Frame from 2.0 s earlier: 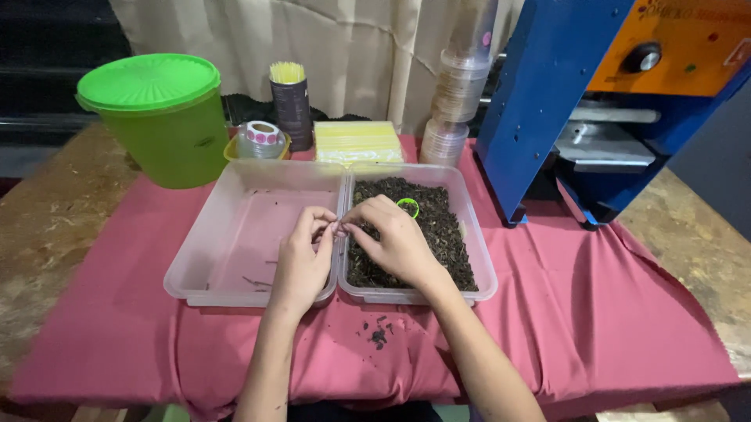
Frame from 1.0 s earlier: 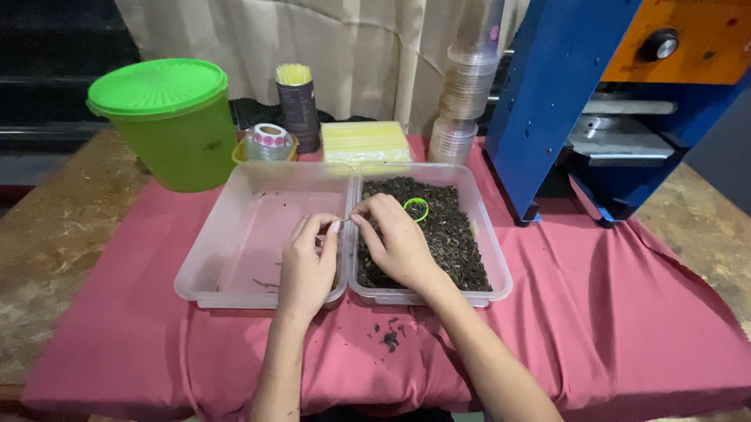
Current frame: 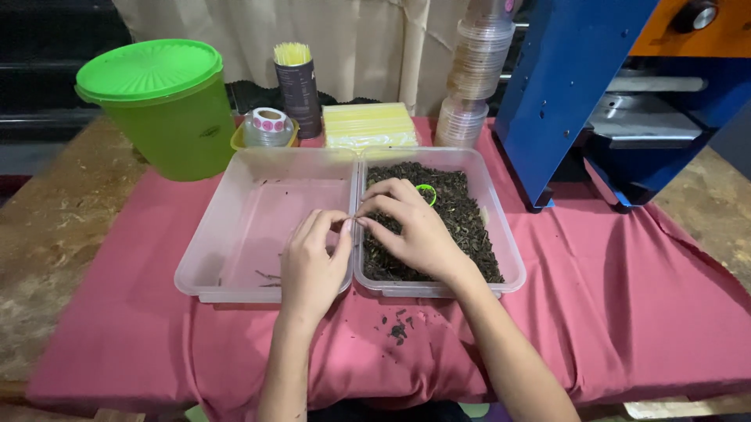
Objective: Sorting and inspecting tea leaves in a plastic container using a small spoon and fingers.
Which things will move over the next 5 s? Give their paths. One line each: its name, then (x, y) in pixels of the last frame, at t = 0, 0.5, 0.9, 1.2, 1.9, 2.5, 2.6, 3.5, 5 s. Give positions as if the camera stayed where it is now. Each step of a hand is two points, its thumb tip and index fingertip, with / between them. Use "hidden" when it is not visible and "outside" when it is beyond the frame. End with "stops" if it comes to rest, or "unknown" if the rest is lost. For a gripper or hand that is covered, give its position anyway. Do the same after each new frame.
small brown tea stem: (354, 218) (346, 217) (347, 219) (347, 220) (346, 221) (348, 220) (348, 219) (327, 223) hidden
left hand: (347, 224)/(347, 222) (337, 227)/(336, 222) (338, 226)/(338, 223) (340, 227)/(340, 226) (340, 230)/(341, 224) (338, 230)/(337, 227) (337, 229)/(336, 227) (321, 229)/(320, 226) (321, 250)/(330, 248)
right hand: (363, 222)/(360, 215) (356, 224)/(350, 216) (355, 227)/(351, 218) (356, 226)/(352, 222) (355, 228)/(351, 223) (357, 223)/(354, 218) (362, 223)/(352, 217) (363, 222)/(357, 219) (415, 227)/(409, 218)

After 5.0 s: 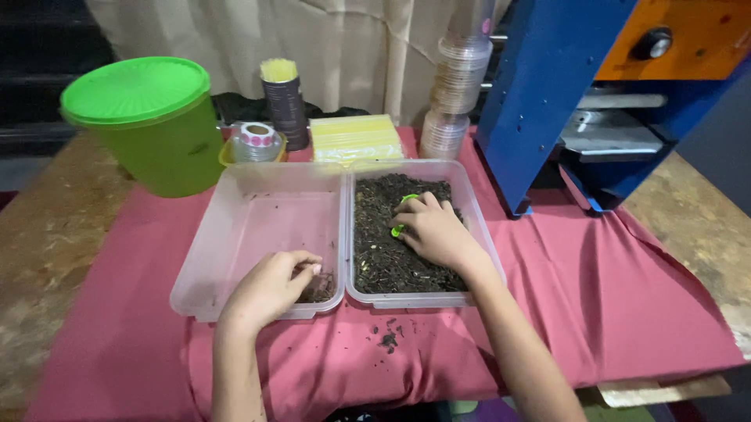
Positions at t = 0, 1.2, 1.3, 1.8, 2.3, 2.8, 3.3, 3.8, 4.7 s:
green plastic spoon: (405, 212) (458, 190) (458, 189) (443, 172) (433, 182) (454, 174) (454, 184) (417, 215) (418, 219)
left hand: (314, 267)/(323, 264) (354, 253)/(346, 232) (353, 254)/(347, 234) (355, 266)/(351, 242) (352, 267)/(347, 242) (354, 269)/(351, 243) (358, 267)/(360, 244) (390, 262)/(382, 238) (378, 261)/(382, 258)
right hand: (403, 239)/(397, 230) (470, 192)/(468, 176) (470, 194)/(468, 178) (455, 171)/(453, 162) (452, 170)/(449, 175) (488, 165)/(484, 164) (487, 167)/(483, 168) (448, 192)/(446, 193) (445, 193)/(443, 197)

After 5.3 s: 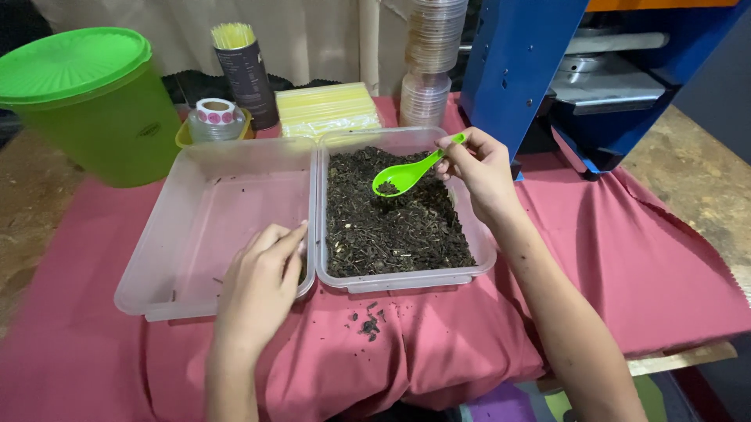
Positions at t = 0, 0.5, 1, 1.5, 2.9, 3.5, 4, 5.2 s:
green plastic spoon: (414, 170) (417, 169) (417, 170) (414, 173) (408, 182) (418, 151) (412, 148) (401, 190)
left hand: (300, 250)/(308, 225) (276, 272)/(290, 252) (281, 274)/(294, 250) (288, 272)/(303, 249) (299, 267)/(311, 248) (309, 266)/(319, 248) (314, 266)/(321, 248) (316, 259)/(321, 244)
right hand: (442, 143)/(440, 146) (445, 141)/(444, 145) (444, 140)/(445, 146) (445, 144)/(440, 146) (431, 145)/(432, 154) (432, 151)/(428, 138) (434, 157)/(422, 140) (408, 182)/(405, 197)

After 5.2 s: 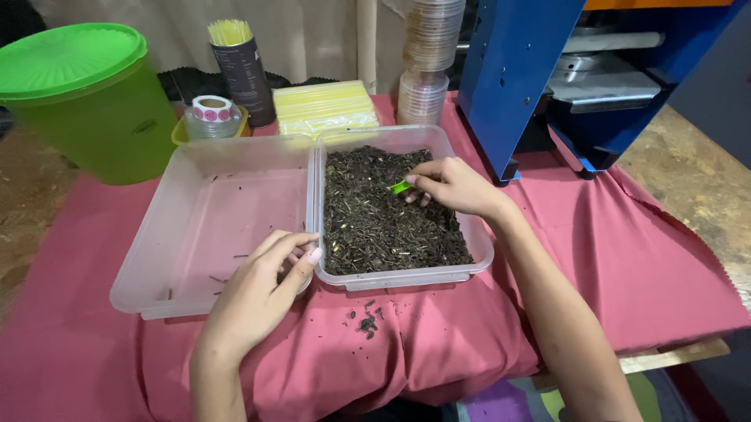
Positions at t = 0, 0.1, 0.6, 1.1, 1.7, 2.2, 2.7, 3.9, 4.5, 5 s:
green plastic spoon: (400, 188) (400, 188) (402, 189) (399, 193) (397, 176) (391, 179) (390, 179) (426, 163) (425, 166) (406, 162)
left hand: (315, 256)/(320, 241) (315, 256)/(320, 241) (319, 251)/(321, 232) (327, 242)/(330, 219) (355, 199)/(354, 176) (347, 185)/(347, 177) (351, 196)/(348, 182) (342, 190)/(354, 174) (344, 189)/(352, 182) (347, 191)/(352, 184)
right hand: (407, 179)/(404, 194) (410, 180)/(406, 194) (422, 166)/(410, 186) (421, 162)/(410, 180) (429, 151)/(418, 167) (423, 152)/(411, 166) (421, 152)/(408, 166) (450, 131)/(441, 130) (445, 136)/(438, 136) (447, 131)/(433, 135)

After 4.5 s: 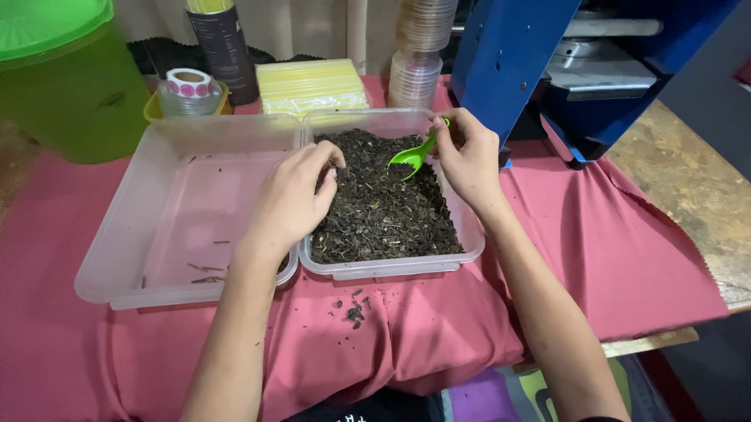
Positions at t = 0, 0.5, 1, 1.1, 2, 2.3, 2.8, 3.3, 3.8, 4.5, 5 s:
green plastic spoon: (418, 152) (398, 147) (388, 155) (388, 155) (377, 167) (374, 171) (377, 169) (377, 170) (379, 167) (426, 137) (427, 127)
left hand: (332, 174)/(341, 167) (336, 176)/(340, 169) (332, 172)/(337, 168) (333, 173)/(336, 168) (338, 163)/(338, 157) (340, 167)/(338, 163) (346, 176)/(350, 173) (347, 185)/(348, 181) (347, 175)/(348, 175) (290, 124)/(267, 158) (280, 236)/(263, 245)
right hand: (440, 121)/(431, 121) (441, 116)/(426, 120) (432, 116)/(415, 122) (434, 115)/(415, 121) (419, 125)/(402, 131) (415, 128)/(398, 134) (416, 129)/(399, 135) (417, 129)/(400, 136) (417, 128)/(401, 136) (453, 114)/(445, 125) (437, 130)/(432, 117)

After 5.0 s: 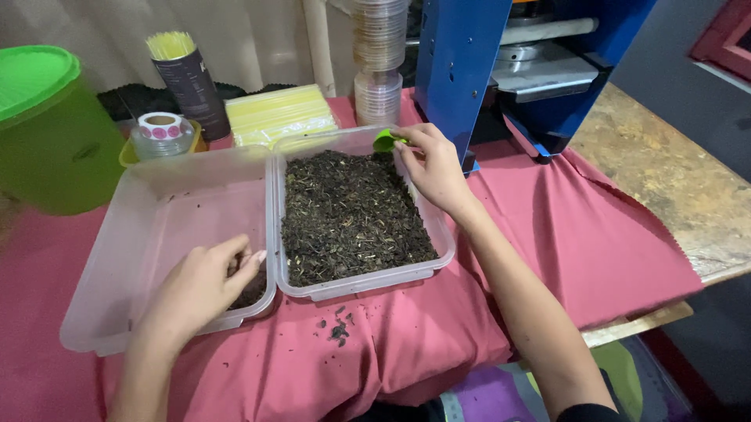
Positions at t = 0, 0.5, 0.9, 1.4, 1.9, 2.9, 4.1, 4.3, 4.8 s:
green plastic spoon: (388, 142) (369, 138) (364, 151) (363, 170) (361, 187) (345, 194) stops
left hand: (257, 263)/(241, 273) (251, 270)/(244, 293) (253, 270)/(254, 294) (250, 271)/(251, 287) (249, 270)/(250, 283) (277, 228)/(244, 191) (273, 223)/(257, 178) (275, 227)/(258, 179) (276, 230)/(261, 185)
right hand: (398, 143)/(391, 132) (380, 148)/(371, 133) (378, 153)/(372, 143) (383, 161)/(373, 159) (393, 164)/(378, 168) (362, 175)/(352, 178) (367, 174)/(361, 185) stops

